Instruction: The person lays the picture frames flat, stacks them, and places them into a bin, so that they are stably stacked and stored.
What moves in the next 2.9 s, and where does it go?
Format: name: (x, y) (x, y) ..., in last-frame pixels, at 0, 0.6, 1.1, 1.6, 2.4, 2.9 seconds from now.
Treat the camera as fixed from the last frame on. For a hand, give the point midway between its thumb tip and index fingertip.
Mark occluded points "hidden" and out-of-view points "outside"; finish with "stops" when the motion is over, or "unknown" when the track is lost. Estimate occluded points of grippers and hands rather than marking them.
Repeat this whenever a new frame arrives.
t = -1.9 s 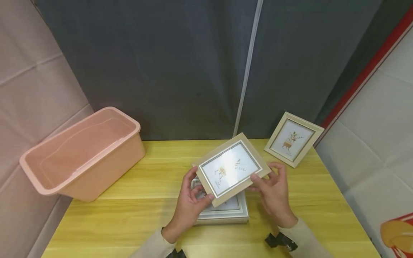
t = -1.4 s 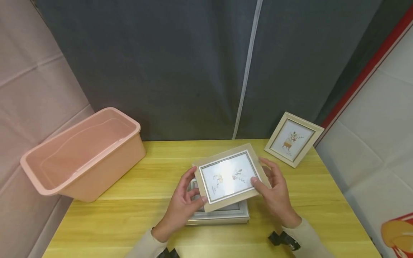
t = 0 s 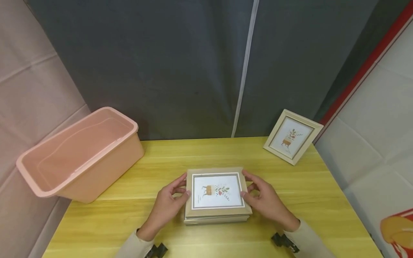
right hand: (242, 184) (239, 185) (239, 185) (241, 183) (267, 155) (300, 135)

